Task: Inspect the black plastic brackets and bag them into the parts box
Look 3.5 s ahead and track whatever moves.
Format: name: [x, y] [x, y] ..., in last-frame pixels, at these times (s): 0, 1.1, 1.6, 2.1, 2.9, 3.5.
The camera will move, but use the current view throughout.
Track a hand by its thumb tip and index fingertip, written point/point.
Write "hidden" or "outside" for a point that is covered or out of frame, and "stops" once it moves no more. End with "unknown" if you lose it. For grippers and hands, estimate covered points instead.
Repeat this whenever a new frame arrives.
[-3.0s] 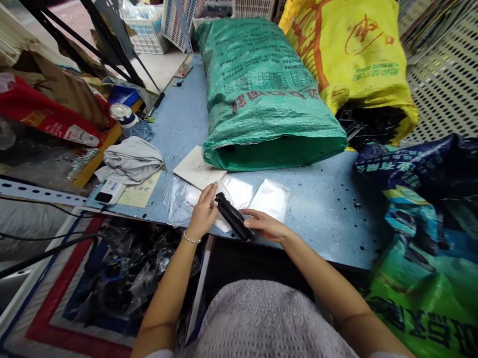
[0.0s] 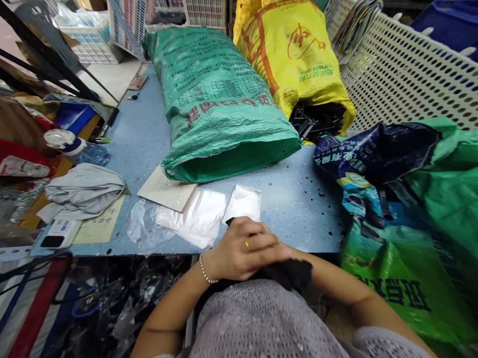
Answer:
black plastic bracket: [273, 261] [272, 211] [275, 207] stops
small stack of clear plastic bags: [243, 205] [220, 204] [184, 203] [195, 209] [199, 215] [194, 215]
beige square board: [167, 189] [167, 189] [167, 189] [165, 186] [163, 186] [148, 176]
left hand: [264, 259]/[283, 252] [203, 197]/[208, 196] [167, 190]/[164, 188] [161, 188]/[148, 191] [147, 177]/[137, 184] [135, 174]/[126, 179]
right hand: [240, 232]/[242, 236] [258, 209]/[255, 197] [197, 192]/[195, 189] [198, 195]/[198, 189] [207, 220]/[215, 222] [178, 225]/[175, 224]

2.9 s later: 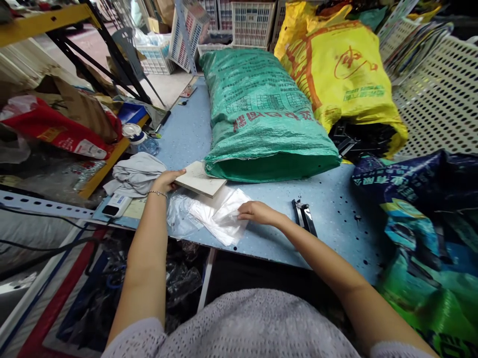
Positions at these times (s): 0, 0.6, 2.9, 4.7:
beige square board: [200, 180] [190, 170] [196, 186] [196, 186]
left hand: [189, 171]/[180, 175] [179, 166]/[172, 170] [261, 153]/[257, 145] [316, 291]/[319, 248]
right hand: [237, 219]/[244, 222] [213, 217]/[209, 215] [271, 158]/[270, 152] unknown

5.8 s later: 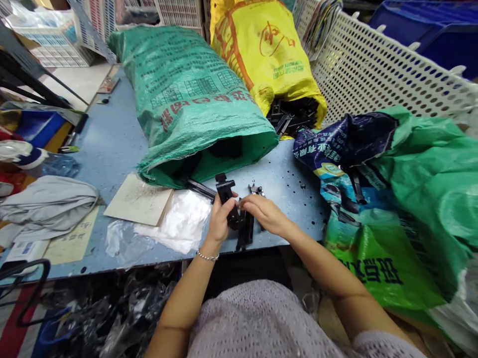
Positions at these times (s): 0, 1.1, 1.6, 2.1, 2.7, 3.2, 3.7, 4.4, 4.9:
black plastic bracket: [256, 194] [256, 194] [256, 194] [256, 194] [256, 194] [263, 207] [259, 206] stops
black plastic bracket: [228, 199] [250, 220] [252, 212] [242, 224] [213, 231] [244, 226] [239, 226] stops
black plastic bracket: [202, 189] [202, 189] [202, 189] [202, 189] [202, 189] [202, 189] [201, 190] [201, 216] [201, 217]
right hand: [243, 204]/[239, 203] [256, 196]/[261, 209] [258, 183]/[261, 197] [240, 199]/[246, 210] [217, 257]/[227, 264] [269, 211]/[264, 198] [213, 184]/[211, 184] [219, 202]/[222, 209] [214, 204]/[218, 213]

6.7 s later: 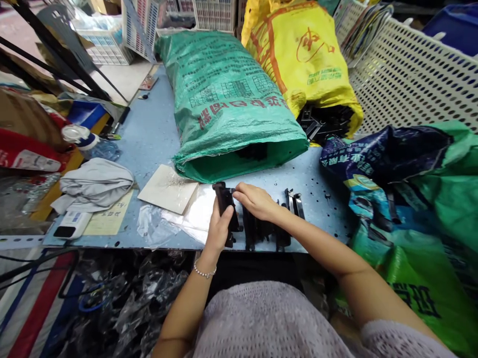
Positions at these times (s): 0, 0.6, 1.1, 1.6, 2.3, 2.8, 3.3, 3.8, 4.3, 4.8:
black plastic bracket: [249, 228] [249, 228] [249, 228] [249, 228] [249, 228] [249, 228] [244, 225] [229, 202] [225, 202] [212, 220]
black plastic bracket: [226, 211] [230, 217] [236, 219] [242, 205] [210, 228] [172, 259] hidden hidden hidden hidden
clear plastic bag: hidden hidden hidden [211, 209] [201, 221] [173, 254] hidden hidden hidden hidden
left hand: [231, 205]/[225, 193] [231, 207]/[230, 202] [227, 211]/[240, 210] [209, 214]/[207, 218] [189, 218]/[192, 199] [180, 295]/[190, 274] [140, 272]/[135, 283] [201, 208]/[198, 212] [192, 217]/[192, 217] [184, 227]/[195, 212]
right hand: [233, 194]/[239, 200] [243, 235]/[248, 232] [261, 237]/[259, 212] [246, 221]/[241, 216] [226, 227]/[218, 239] [227, 250]/[211, 241] [252, 210]/[247, 209] [231, 219]/[226, 214] [230, 218]/[222, 217] [217, 229]/[216, 236]

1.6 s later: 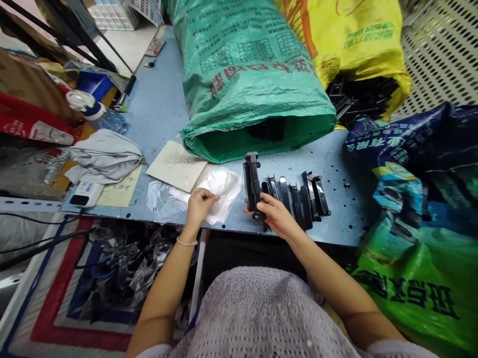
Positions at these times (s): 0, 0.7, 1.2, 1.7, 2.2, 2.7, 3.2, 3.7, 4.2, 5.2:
black plastic bracket: [281, 194] [281, 194] [281, 194] [281, 194] [281, 194] [281, 194] [281, 194] [281, 194] [281, 194] [248, 187]
black plastic bracket: [269, 191] [269, 191] [269, 191] [253, 207] [240, 181] [237, 181] [221, 199] [228, 190] [183, 236] hidden
black plastic bracket: [253, 186] [218, 207] [180, 234] hidden hidden hidden hidden hidden hidden hidden
clear plastic bag: [220, 189] [208, 200] [180, 229] hidden hidden hidden hidden hidden hidden hidden
clear plastic bag: hidden hidden hidden hidden [214, 190] [211, 190] [210, 190] [227, 187] [188, 233] hidden
left hand: [217, 194]/[215, 198] [197, 196]/[200, 177] [187, 266]/[197, 249] [150, 243]/[146, 252] [209, 187]/[206, 191] [200, 196]/[199, 195] [192, 204]/[203, 191] [217, 223]/[231, 206] [158, 257]/[161, 248] [214, 201]/[214, 204]
right hand: [257, 203]/[251, 197] [235, 207]/[226, 219] [236, 229]/[219, 220] [263, 193]/[258, 191] [241, 199]/[235, 195] [240, 198]/[231, 197] [225, 209]/[223, 215] [230, 198]/[230, 197] [258, 214]/[238, 207] [252, 201]/[248, 202]

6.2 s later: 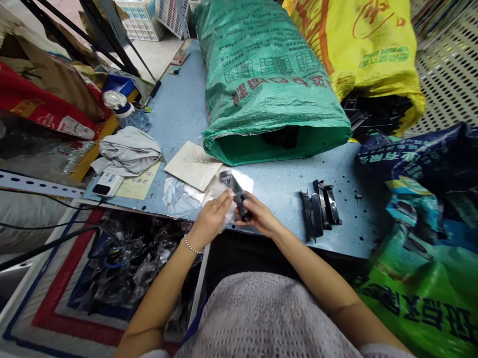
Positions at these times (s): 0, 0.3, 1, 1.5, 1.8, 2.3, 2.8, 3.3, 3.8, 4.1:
black plastic bracket: [328, 204] [328, 204] [328, 204] [328, 204] [328, 204] [328, 204] [328, 204] [328, 204] [313, 199] [276, 199]
black plastic bracket: [311, 215] [311, 215] [308, 217] [260, 199] [235, 187] [237, 197] [237, 188] [186, 266] hidden hidden
clear plastic bag: [228, 186] [237, 183] hidden hidden hidden hidden hidden hidden hidden hidden
clear plastic bag: hidden hidden hidden [228, 194] [227, 194] [226, 188] [234, 186] [188, 261] hidden hidden
left hand: [222, 212]/[235, 194] [238, 221]/[248, 201] unknown
right hand: [242, 203]/[239, 193] [235, 212]/[238, 193] [311, 203]/[297, 203] [263, 212]/[254, 213] [239, 199]/[232, 200] [239, 214]/[242, 218] [242, 202]/[236, 195] [267, 223]/[255, 207] [309, 209]/[310, 206] [277, 211]/[270, 203]

